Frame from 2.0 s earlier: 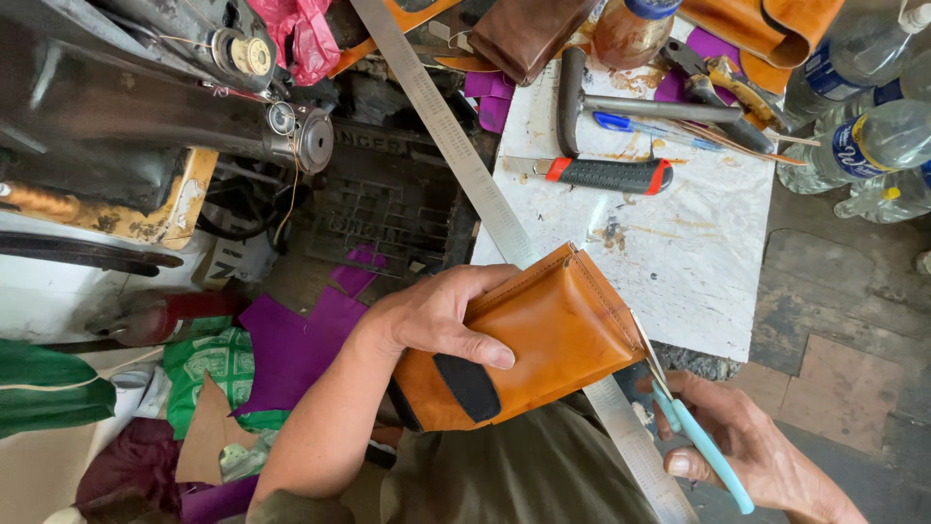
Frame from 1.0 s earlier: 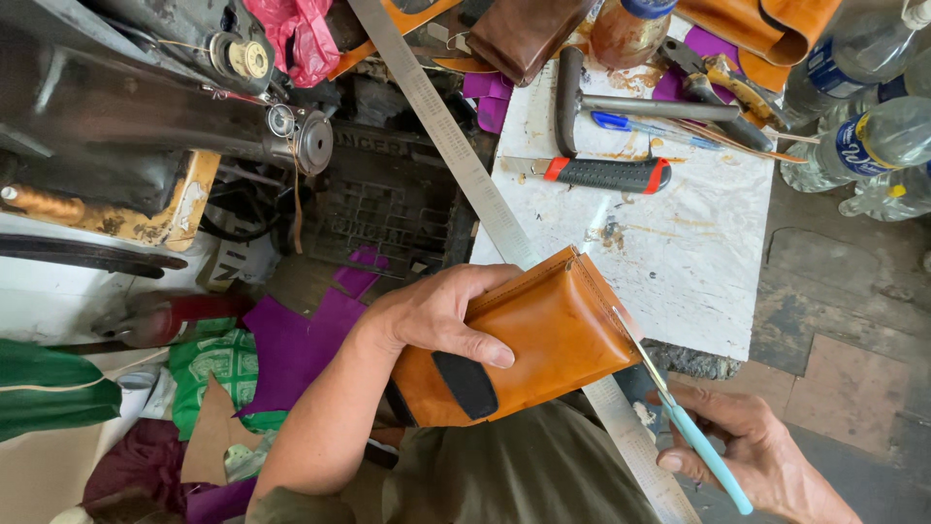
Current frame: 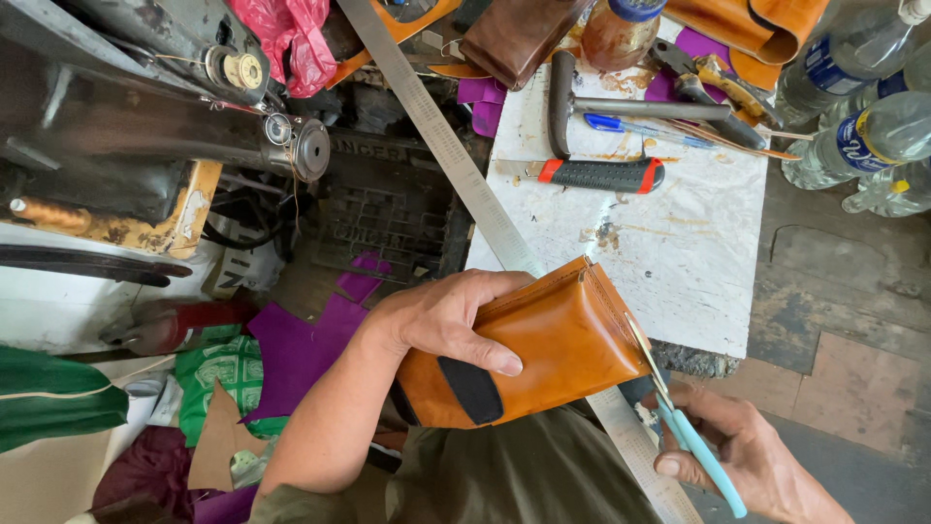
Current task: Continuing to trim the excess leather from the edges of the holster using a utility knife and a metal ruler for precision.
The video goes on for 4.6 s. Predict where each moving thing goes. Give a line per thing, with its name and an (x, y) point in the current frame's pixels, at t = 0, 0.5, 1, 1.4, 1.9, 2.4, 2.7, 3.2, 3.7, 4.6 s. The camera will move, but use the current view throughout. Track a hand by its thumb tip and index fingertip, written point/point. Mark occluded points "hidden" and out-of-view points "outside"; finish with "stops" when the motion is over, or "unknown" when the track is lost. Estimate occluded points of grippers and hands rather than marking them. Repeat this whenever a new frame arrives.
orange leather holster: (527, 348) (533, 351) (539, 357) (539, 357) (545, 371) (548, 385) (548, 385) (564, 398) (562, 389) (521, 331)
light blue scissors: (671, 410) (672, 412) (673, 409) (673, 409) (674, 411) (677, 414) (678, 414) (680, 404) (678, 388) (698, 222)
thin leather offcut strip: hidden hidden hidden hidden hidden hidden hidden hidden (683, 347) (582, 195)
left hand: (512, 367)/(548, 319) (519, 371)/(560, 322) (527, 377)/(572, 326) (527, 376)/(571, 324) (537, 392)/(580, 338) (543, 405)/(586, 354) (543, 405)/(584, 352) (556, 422)/(593, 375) (552, 413)/(587, 365) (478, 365)/(506, 294)
right hand: (658, 463)/(643, 409) (656, 459)/(639, 404) (653, 460)/(644, 411) (654, 459)/(645, 409) (651, 455)/(644, 401) (647, 447)/(642, 404) (645, 447)/(637, 397) (652, 442)/(654, 405) (655, 426)/(649, 380) (663, 259)/(732, 255)

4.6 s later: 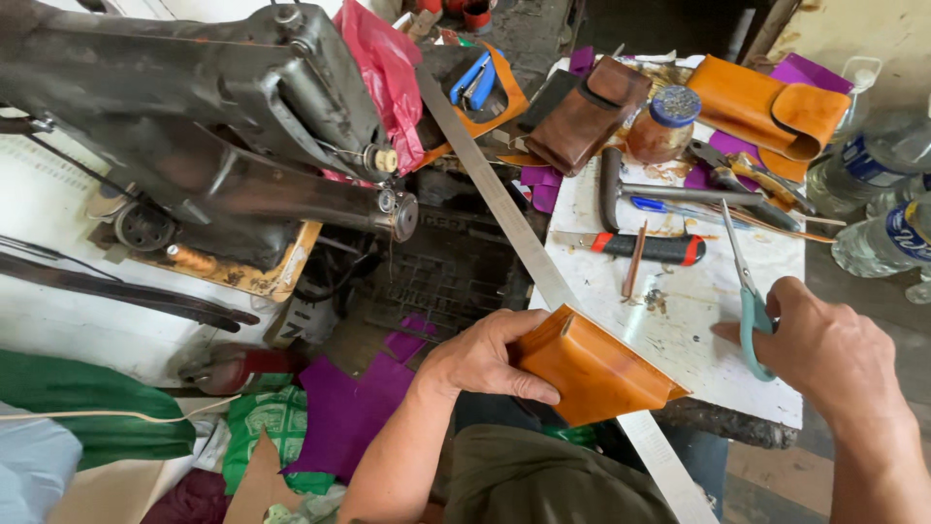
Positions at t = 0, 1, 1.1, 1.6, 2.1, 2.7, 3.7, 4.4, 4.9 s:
orange leather holster: (589, 371) (593, 395) (592, 395) (589, 398) (617, 475) outside outside outside outside
light blue scissors: (748, 291) (726, 300) stops
left hand: (551, 398)/(575, 339) (568, 418)/(589, 357) (568, 422)/(586, 361) (564, 424)/(582, 365) (572, 444)/(602, 394) (566, 477)/(575, 456) (553, 489)/(559, 449) (540, 473)/(547, 442) (532, 470)/(542, 438)
right hand: (716, 323)/(784, 324) (686, 404)/(673, 370) (685, 404)/(673, 375) (682, 399)/(686, 379) (660, 494)/(653, 417) outside/(631, 493) outside/(630, 498) outside/(615, 518) outside/(610, 514)

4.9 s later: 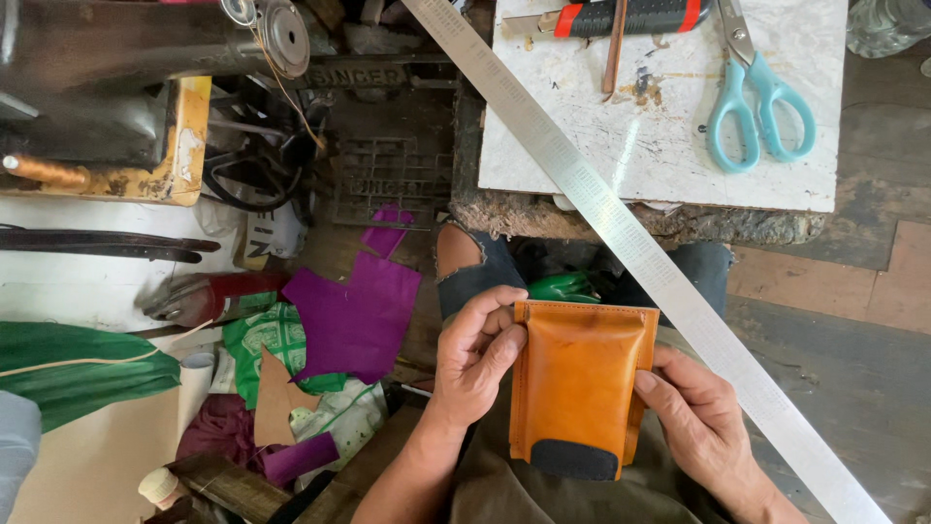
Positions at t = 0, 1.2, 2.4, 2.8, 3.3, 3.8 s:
left hand: (517, 331)/(524, 294) (558, 376)/(529, 328) (582, 382)/(543, 310) (582, 387)/(544, 324) (567, 397)/(554, 324) (569, 394)/(531, 329)
right hand: (643, 378)/(612, 357) (645, 381)/(623, 354) (660, 384)/(647, 346) (656, 385)/(638, 353) (648, 388)/(626, 357) (647, 382)/(623, 357)

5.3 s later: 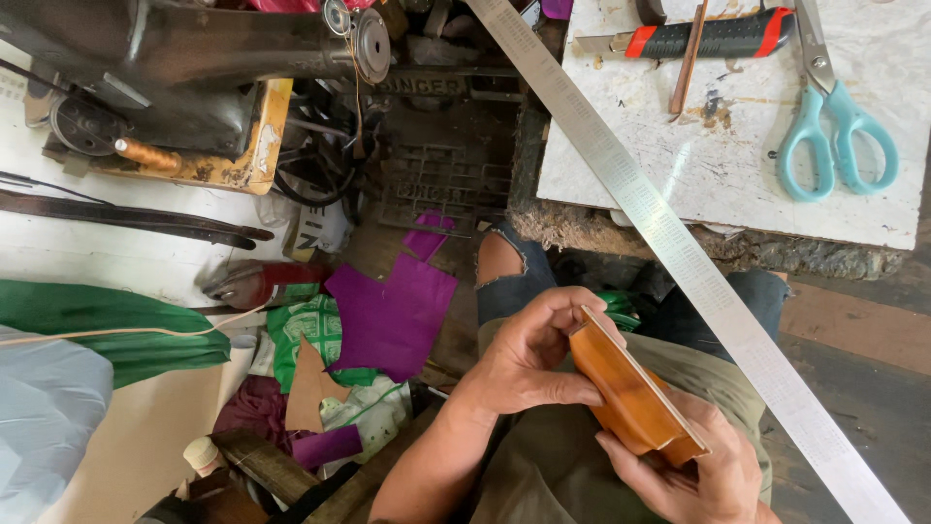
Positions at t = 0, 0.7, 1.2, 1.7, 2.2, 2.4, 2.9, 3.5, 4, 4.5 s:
orange leather holster: (634, 393) (670, 377) (646, 385) (648, 362) (646, 351) (633, 348) (623, 339) (619, 342) (615, 347) (623, 353)
left hand: (595, 396)/(599, 304) (617, 410)/(625, 331) (622, 457)/(649, 404) (639, 437)/(656, 388) (632, 427)/(646, 387) (632, 418)/(642, 377) (630, 414)/(631, 372) (636, 411)/(624, 387) (630, 415)/(625, 380) (640, 420)/(631, 380)
right hand: (608, 441)/(637, 393) (641, 428)/(712, 385) (651, 439)/(688, 386) (662, 420)/(696, 361) (665, 410)/(693, 356) (662, 399)/(684, 357) (656, 393)/(672, 375) (658, 388)/(661, 349) stops

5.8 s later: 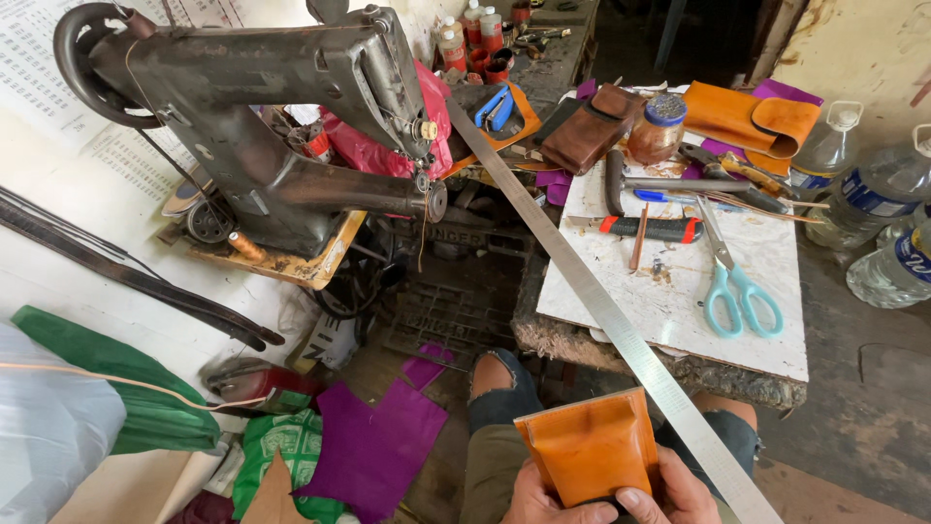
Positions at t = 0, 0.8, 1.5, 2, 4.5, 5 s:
orange leather holster: (592, 451) (604, 452) (611, 442) (597, 442) (657, 336) (673, 339)
left hand: (611, 498)/(617, 452) (634, 504)/(633, 468) (610, 482)/(594, 433) (585, 465)/(587, 412) (628, 333)/(618, 288) (671, 362)/(659, 293)
right hand: (624, 486)/(623, 447) (639, 493)/(633, 448) (654, 487)/(647, 440) (640, 492)/(641, 432) unknown

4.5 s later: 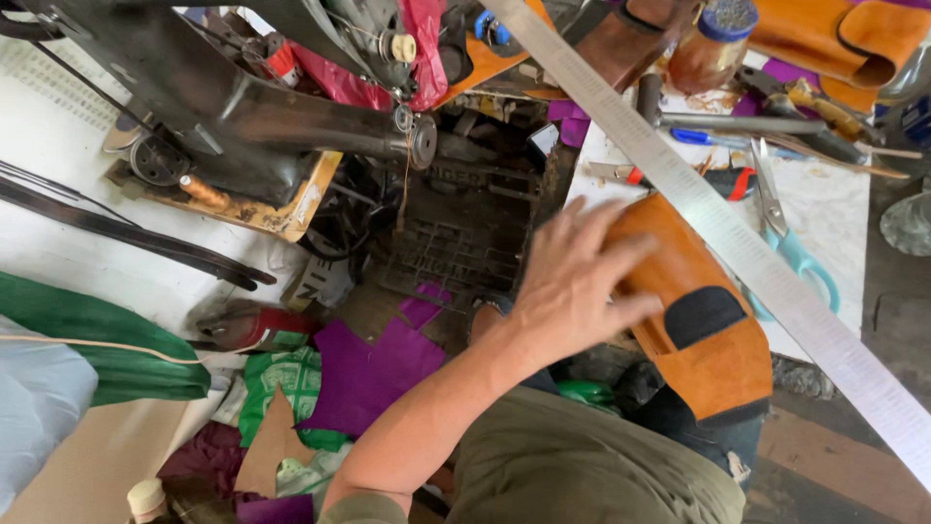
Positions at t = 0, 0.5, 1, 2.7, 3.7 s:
orange leather holster: (687, 303) (704, 305) (724, 259) (688, 277) (714, 258)
long metal ruler: hidden hidden (679, 257) (573, 229) (629, 222)
left hand: (656, 305)/(648, 248) (703, 338)/(699, 256) (704, 294)/(683, 209) unknown

